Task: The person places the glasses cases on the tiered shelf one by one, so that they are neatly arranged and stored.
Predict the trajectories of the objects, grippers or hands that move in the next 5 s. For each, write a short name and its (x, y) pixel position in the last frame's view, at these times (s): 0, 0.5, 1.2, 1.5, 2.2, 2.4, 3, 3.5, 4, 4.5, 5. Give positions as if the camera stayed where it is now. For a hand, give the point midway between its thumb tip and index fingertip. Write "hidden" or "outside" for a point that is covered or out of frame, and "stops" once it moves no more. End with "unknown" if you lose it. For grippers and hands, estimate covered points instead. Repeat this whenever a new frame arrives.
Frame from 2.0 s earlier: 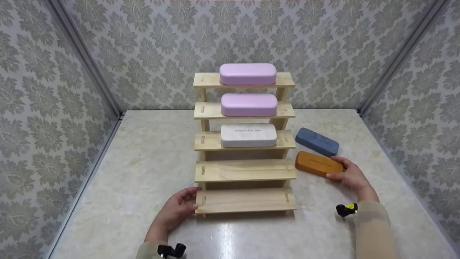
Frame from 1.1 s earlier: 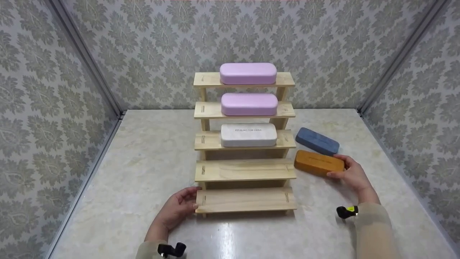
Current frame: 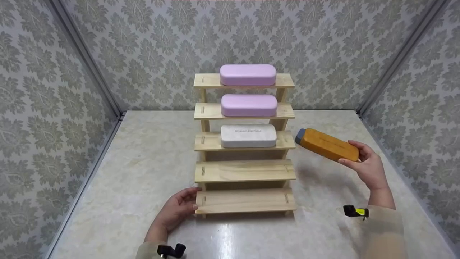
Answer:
orange glasses case: (330, 145) (327, 142) (298, 154) (279, 161) (252, 168) (249, 168) stops
right hand: (339, 148) (337, 145) (309, 154) (289, 159) (262, 164) (259, 164) (257, 165) (257, 165) (265, 165) (282, 158) (307, 150)

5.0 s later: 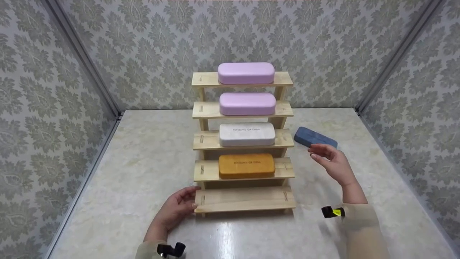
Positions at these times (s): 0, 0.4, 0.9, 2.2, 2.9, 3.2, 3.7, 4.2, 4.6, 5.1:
blue glasses case: (316, 140) (316, 140) (316, 141) (316, 140) (322, 139) (326, 137) (328, 136) (315, 145) (292, 167) (264, 190)
right hand: (306, 148) (322, 139) (329, 139) (322, 146) (328, 144) (334, 143) (338, 143) (330, 153) (308, 170) (279, 188)

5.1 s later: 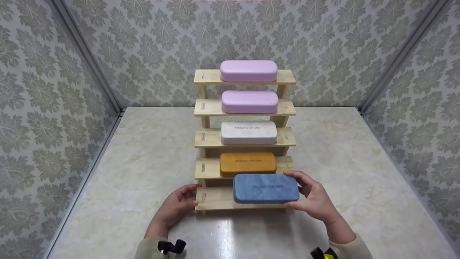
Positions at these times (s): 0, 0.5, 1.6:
blue glasses case: (266, 189) (254, 195) (250, 195)
right hand: (281, 186) (266, 193) (261, 194)

